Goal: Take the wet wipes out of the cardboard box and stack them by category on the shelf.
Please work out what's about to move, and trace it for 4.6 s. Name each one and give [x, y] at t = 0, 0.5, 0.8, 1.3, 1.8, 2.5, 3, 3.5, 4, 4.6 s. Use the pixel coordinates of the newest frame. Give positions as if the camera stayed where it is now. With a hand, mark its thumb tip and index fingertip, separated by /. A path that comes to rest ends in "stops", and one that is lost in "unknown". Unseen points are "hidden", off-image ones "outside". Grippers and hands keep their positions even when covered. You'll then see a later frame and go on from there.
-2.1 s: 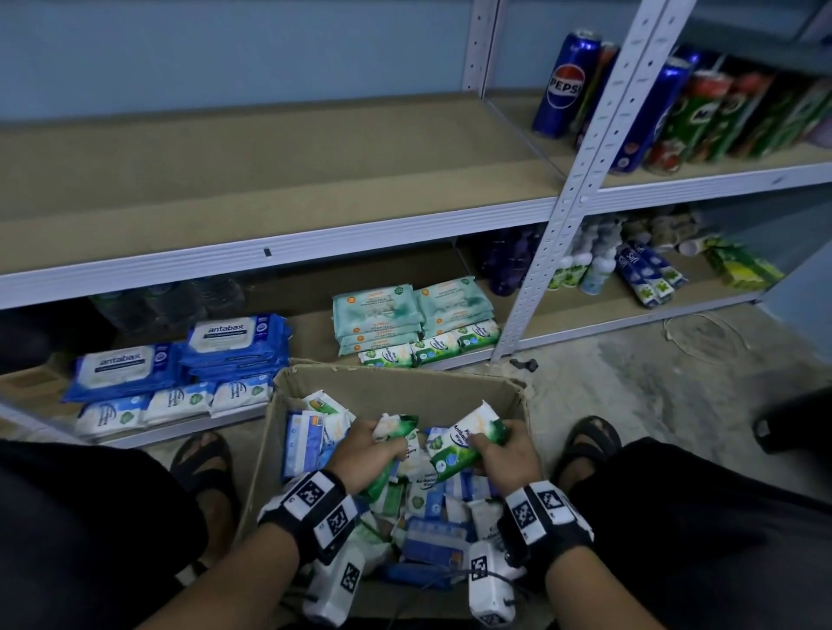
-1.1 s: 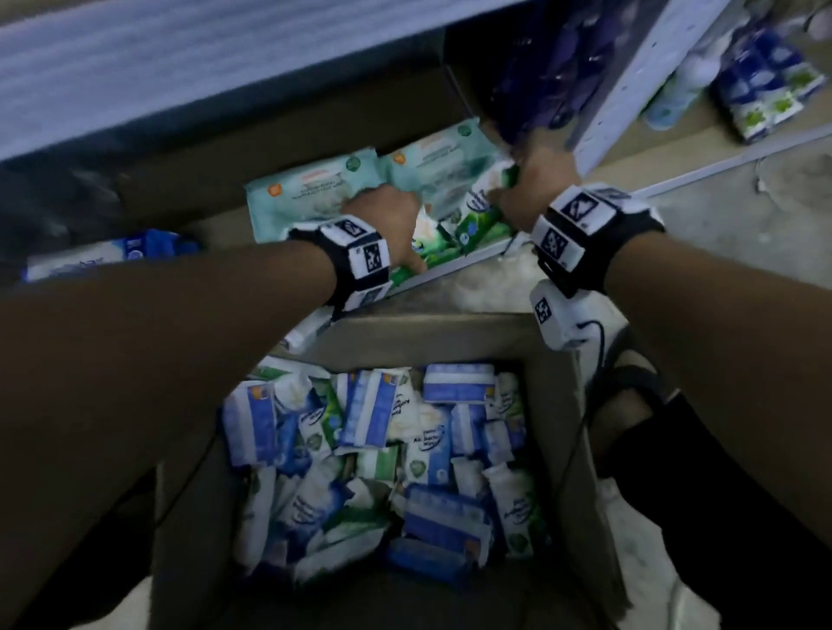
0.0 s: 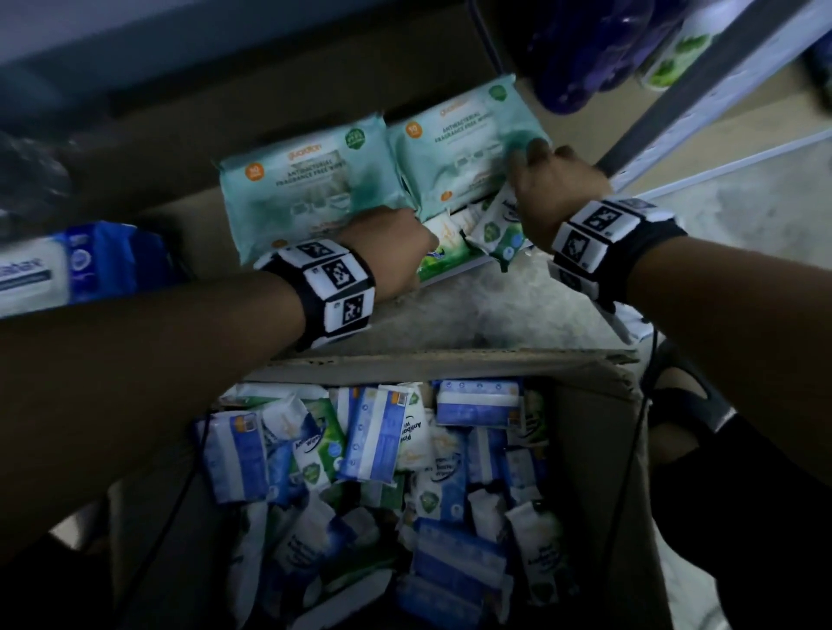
green and white wipes pack: [442, 246] [447, 245] [459, 238] [455, 239] [440, 243] stops
green and white wipes pack: [499, 227] [494, 222] [495, 209] [496, 213] [522, 204] stops
green and white wipes pack: [316, 448] [316, 448] [316, 448] [316, 448] [316, 448] [316, 448] [316, 448] [316, 448] [320, 469] [315, 525]
green and white wipes pack: [348, 566] [348, 566] [348, 566] [348, 566] [348, 566] [348, 566] [348, 566] [362, 563] [377, 560] [458, 535]
left hand: [415, 267]/[418, 243] [420, 263]/[422, 245] [427, 252]/[429, 243] [416, 251]/[416, 243] [325, 415]/[319, 402] [304, 579]/[291, 556] [317, 479]/[293, 489] [326, 457]/[298, 495] [330, 486]/[298, 500] [296, 551]/[293, 507]
right hand: [531, 192]/[522, 159] [503, 254]/[515, 197] [504, 232]/[521, 179] [518, 224]/[521, 195] [498, 395]/[496, 357] [440, 596]/[451, 554] [356, 605]/[369, 557] [349, 590]/[360, 550] [377, 590]/[390, 543] [466, 558]/[486, 529]

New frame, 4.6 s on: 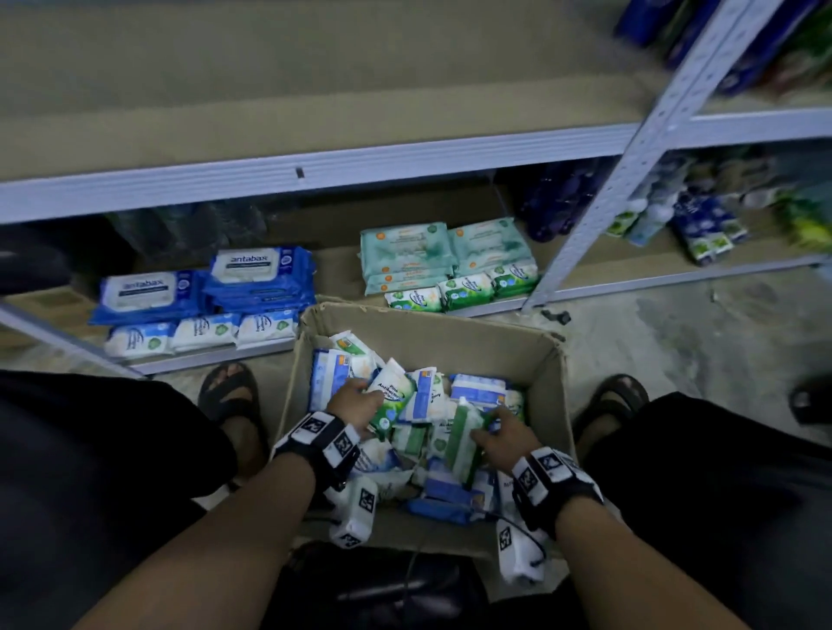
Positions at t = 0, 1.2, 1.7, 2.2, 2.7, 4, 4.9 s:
green and white wipes pack: [389, 394] [435, 286] [429, 292] [429, 293] [425, 296] [413, 297] [413, 297]
left hand: [381, 397]/[375, 389] [441, 301]/[422, 270] [422, 300]/[404, 283] [417, 304]/[408, 284] [408, 305]/[398, 295] [317, 381]/[293, 336] [300, 398]/[289, 387]
right hand: [467, 433]/[480, 424] [521, 335]/[519, 304] [518, 347]/[514, 326] [519, 353]/[518, 327] [519, 348]/[518, 324] [551, 402]/[579, 375] [541, 389]/[537, 404]

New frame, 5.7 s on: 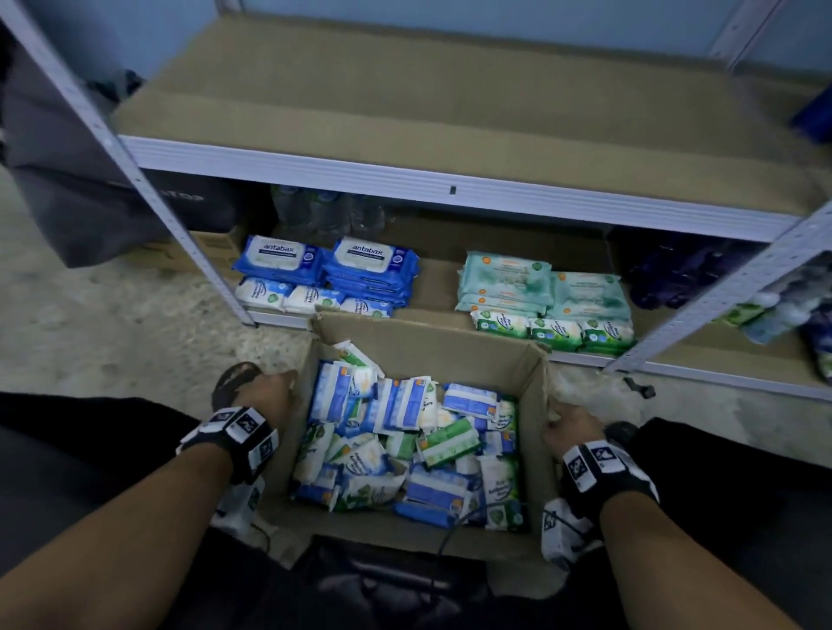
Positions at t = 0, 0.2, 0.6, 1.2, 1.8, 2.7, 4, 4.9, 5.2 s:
green and white wipes pack: [449, 442] [449, 442] [449, 442] [449, 442] [449, 442] [449, 442] [449, 442] [449, 442] [417, 432]
green and white wipes pack: [502, 416] [502, 416] [502, 416] [502, 416] [502, 416] [502, 416] [502, 416] [487, 416] [469, 417]
blue wipes pack with white stripe: [410, 403] [410, 403] [410, 403] [410, 403] [410, 403] [422, 392] [384, 402] hidden hidden
blue and white wipes pack: hidden hidden hidden hidden hidden hidden [361, 388] [404, 392] [392, 396]
left hand: [293, 391]/[293, 379] [290, 405]/[295, 380] [298, 406]/[306, 383] [354, 377]/[352, 338] [411, 418]/[407, 387] [438, 420]/[415, 390] [364, 401]/[353, 379] [396, 388]/[392, 376] [406, 415]/[417, 404]
right hand: [551, 427]/[540, 411] [548, 435]/[546, 396] [556, 433]/[558, 393] [549, 394]/[547, 384] [480, 421]/[487, 404] [465, 416]/[478, 399] [428, 452]/[436, 447] [487, 429]/[505, 425] [477, 424]/[493, 418]

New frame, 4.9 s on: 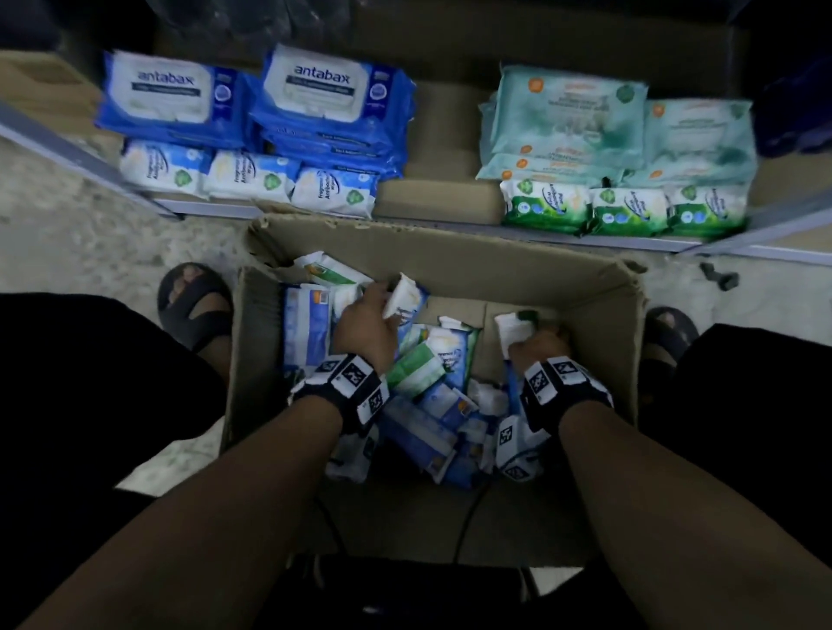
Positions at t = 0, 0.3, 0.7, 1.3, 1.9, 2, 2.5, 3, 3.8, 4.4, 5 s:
open cardboard box: [435, 390] [435, 390] [435, 390] [435, 390] [435, 390] [435, 390] [435, 390] [435, 390] [435, 390] [435, 390] [414, 395]
green and white wipes pack: [416, 370] [427, 369] [427, 376] [460, 364] [489, 413] [498, 412] [561, 412] [529, 397] [533, 436] [545, 439] [520, 383]
green and white wipes pack: [516, 331] [493, 335] [489, 362] [501, 421] [553, 418] [558, 415] [581, 404] [558, 385] [554, 393] [565, 416] [536, 373]
blue and white wipes pack: [404, 304] [398, 322] stops
left hand: [394, 313]/[387, 292] [411, 349]/[424, 329] [417, 378]/[405, 352] [460, 359]/[432, 356] [473, 368]/[466, 356] [493, 367]/[482, 367] [533, 381]/[517, 344] [529, 384]/[498, 343] [519, 397]/[493, 341] [537, 393]/[516, 374] [516, 371]/[496, 347]
right hand: [517, 348]/[538, 337] [504, 345]/[523, 332] [503, 378]/[511, 362] [523, 438]/[525, 423] [555, 422]/[557, 417] [559, 415]/[578, 408] [572, 387]/[576, 399] [592, 374]/[578, 378] [555, 391]/[539, 386] [545, 418]/[534, 389] [639, 376]/[665, 331]

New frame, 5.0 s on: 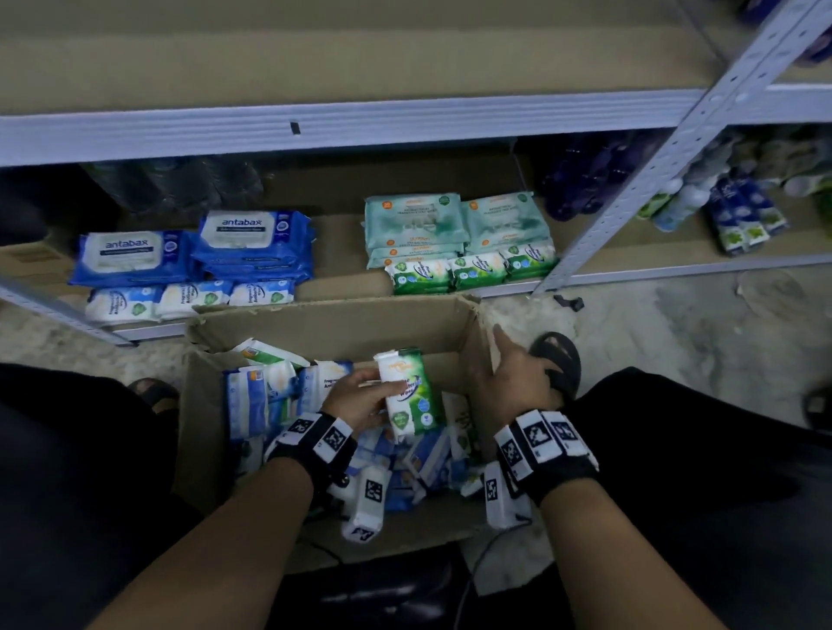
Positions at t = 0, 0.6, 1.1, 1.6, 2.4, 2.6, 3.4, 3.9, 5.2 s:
open cardboard box: [335, 429] [333, 413] [340, 406] [336, 405] [326, 409] [328, 408] [323, 411] [343, 421] [343, 421]
green and white wipes pack: [407, 392] [422, 379] [443, 373] [441, 364] stops
green and white wipes pack: [424, 387] [434, 379] [454, 373] [453, 367] hidden hidden hidden hidden hidden
green and white wipes pack: hidden hidden hidden hidden [416, 444] [420, 431] [422, 415] [404, 417] [356, 402]
green and white wipes pack: [459, 423] [459, 423] [459, 423] [459, 423] [459, 423] [459, 423] [459, 423] [459, 423] [380, 432]
left hand: [406, 386]/[394, 378] [424, 374]/[408, 372] [444, 367]/[432, 373] [466, 407]/[450, 393] [420, 411]/[417, 412] [426, 405]/[417, 401] [413, 407]/[409, 388] [406, 425]/[386, 412] [362, 408]/[355, 386]
right hand: [478, 363]/[490, 331] [496, 369]/[490, 368] [501, 380]/[494, 367] [498, 376]/[492, 359] [497, 374]/[490, 366] [497, 375]/[490, 368] [489, 374]/[485, 354] [449, 404]/[455, 401] [399, 411]/[405, 409]

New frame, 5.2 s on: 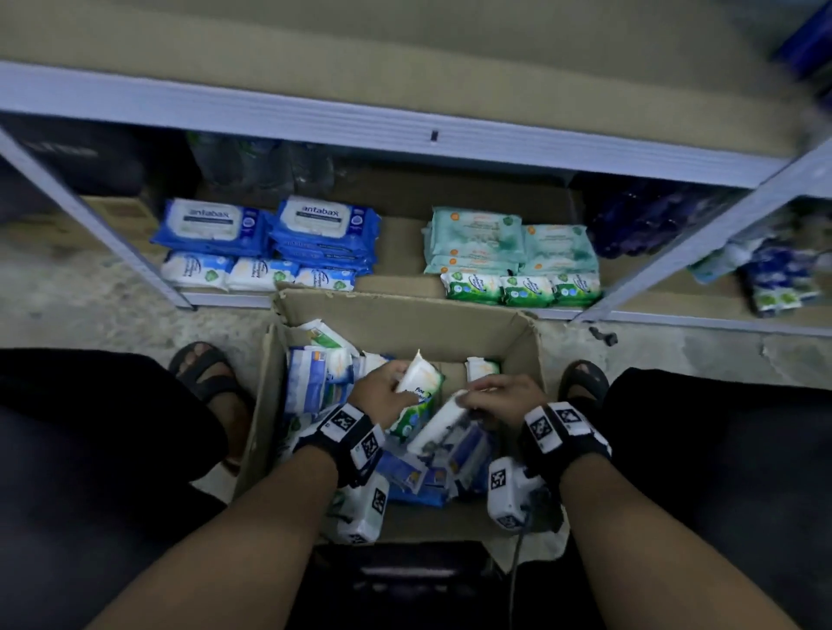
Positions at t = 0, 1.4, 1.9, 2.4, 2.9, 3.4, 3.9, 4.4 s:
open cardboard box: [403, 418] [403, 418] [403, 418] [404, 407] [404, 401] [402, 396] [406, 404] [406, 414]
green and white wipes pack: [416, 394] [425, 404] [451, 387] [449, 389] [446, 388] [445, 382] [448, 381] [457, 384]
green and white wipes pack: [439, 425] [440, 411] [463, 389] [458, 390] hidden hidden hidden hidden
left hand: [423, 400]/[415, 378] [431, 412]/[424, 394] [333, 313]/[329, 287] [286, 326]/[286, 292] [276, 329]/[285, 296] [279, 326]/[284, 293] [279, 326]/[281, 291] [385, 374]/[386, 351]
right hand: [459, 407]/[465, 406] [428, 388]/[437, 385] [448, 373]/[462, 365] [447, 377]/[459, 362] [443, 398]/[453, 373] [436, 398]/[451, 368] [442, 393]/[459, 364] [472, 446]/[460, 427]

